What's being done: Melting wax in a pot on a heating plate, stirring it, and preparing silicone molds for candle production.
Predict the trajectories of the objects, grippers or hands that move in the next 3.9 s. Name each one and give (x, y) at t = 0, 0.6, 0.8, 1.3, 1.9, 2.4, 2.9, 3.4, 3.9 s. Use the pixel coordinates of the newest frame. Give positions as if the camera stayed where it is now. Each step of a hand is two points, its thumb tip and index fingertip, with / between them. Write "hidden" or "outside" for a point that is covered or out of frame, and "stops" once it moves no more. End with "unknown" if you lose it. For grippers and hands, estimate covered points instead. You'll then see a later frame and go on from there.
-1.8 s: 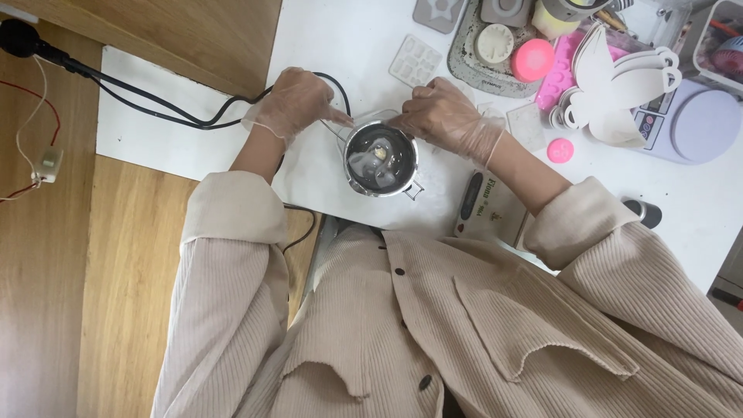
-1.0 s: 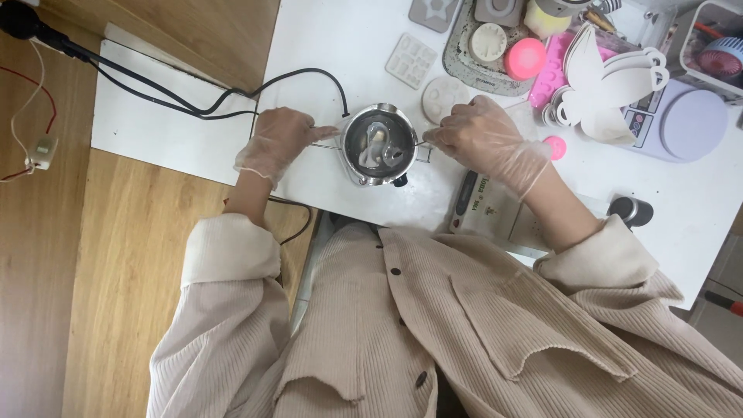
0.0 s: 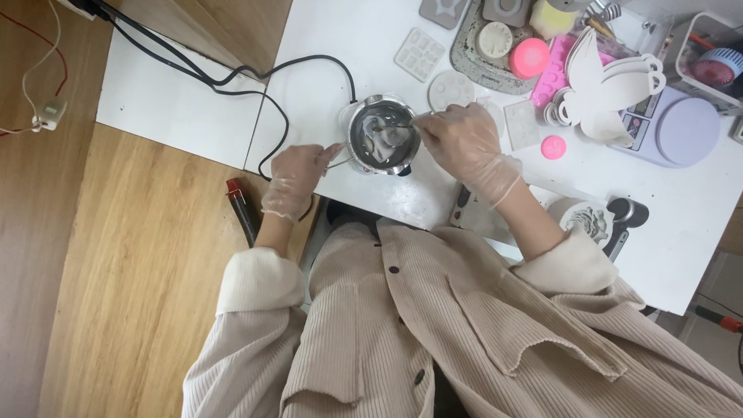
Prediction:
steel melting pot with wire handle: (383, 135) (367, 141) (372, 144) (367, 147) (363, 146) (364, 146) (366, 147) (363, 145) (360, 146)
small gold stirring spoon: (411, 121) (417, 139) (413, 138) (403, 145) (415, 124) (416, 131) (414, 121) (419, 122) (412, 139)
left hand: (343, 148)/(323, 175) (346, 184)/(360, 208) (359, 189)/(373, 217) (368, 195)/(372, 221) (371, 193)/(371, 216) (372, 193)/(369, 218) stops
right hand: (421, 131)/(418, 128) (431, 141)/(431, 133) (435, 135)/(429, 133) (407, 148)/(405, 143) (443, 116)/(434, 116) (434, 134)/(436, 129) (436, 124)/(436, 119) (448, 128)/(435, 122) (434, 151)/(424, 142)

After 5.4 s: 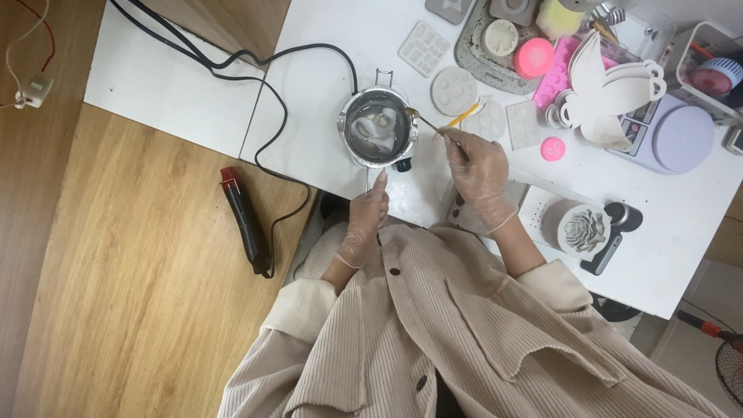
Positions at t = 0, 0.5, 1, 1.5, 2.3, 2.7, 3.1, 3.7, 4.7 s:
small gold stirring spoon: (433, 127) (420, 150) (431, 145) (422, 153) (421, 160) (418, 164) (415, 156) (413, 158) (414, 116)
left hand: (386, 174)/(379, 202) (387, 172)/(381, 202) (392, 172)/(386, 200) (393, 175)/(390, 202) (395, 173)/(393, 201) (396, 172)/(395, 200) (395, 173)/(392, 202) (395, 171)/(391, 200) (388, 180)/(386, 209)
right hand: (447, 141)/(443, 134) (437, 166)/(432, 154) (443, 165)/(441, 155) (432, 169)/(429, 159) (431, 177)/(431, 169) (427, 178)/(429, 171) (425, 171)/(425, 162) (425, 173)/(423, 163) (423, 123)/(422, 116)

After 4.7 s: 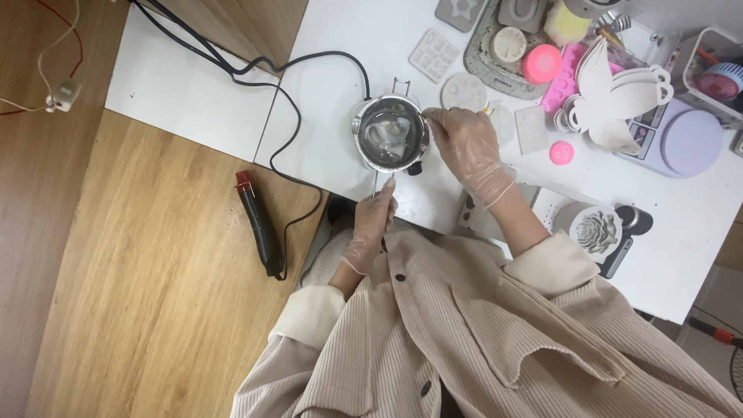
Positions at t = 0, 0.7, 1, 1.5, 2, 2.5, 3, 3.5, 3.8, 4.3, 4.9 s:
small gold stirring spoon: (420, 116) (413, 106) (412, 101) (405, 106) (402, 105) (394, 117) (413, 116) (407, 107) (407, 120) (412, 113) (413, 115)
right hand: (429, 123)/(428, 116) (426, 117)/(422, 109) (425, 116)/(421, 106) (418, 124)/(416, 108) (414, 124)/(410, 107) (410, 136)/(405, 117) (425, 134)/(420, 114) (418, 123)/(413, 103) (421, 131)/(417, 115) (425, 129)/(419, 108) (427, 131)/(422, 109)

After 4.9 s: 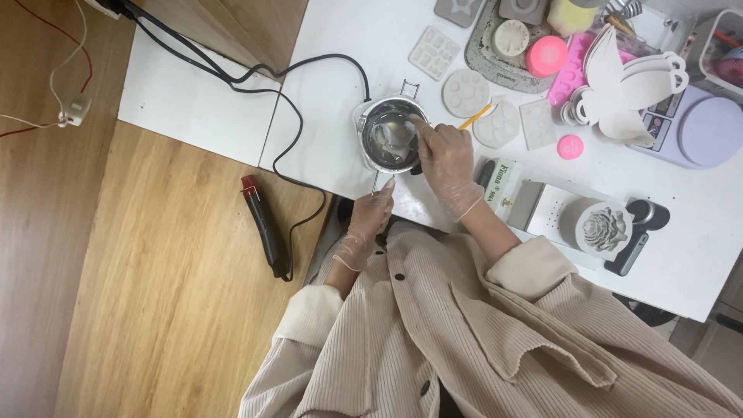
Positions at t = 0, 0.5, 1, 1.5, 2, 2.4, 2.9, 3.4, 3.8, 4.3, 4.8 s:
small gold stirring spoon: (406, 122) (412, 118) (413, 131) (417, 124) (404, 138) (427, 141) (428, 146) (415, 141) (416, 139) (409, 126) (420, 126)
right hand: (421, 137)/(414, 116) (424, 134)/(418, 116) (426, 143)/(423, 133) (428, 131)/(424, 118) (414, 141)/(411, 137) (437, 134)/(434, 139) (436, 135)/(435, 138) (424, 138)/(423, 138) (424, 140)/(421, 138) (420, 136)/(417, 127) (428, 130)/(430, 127)

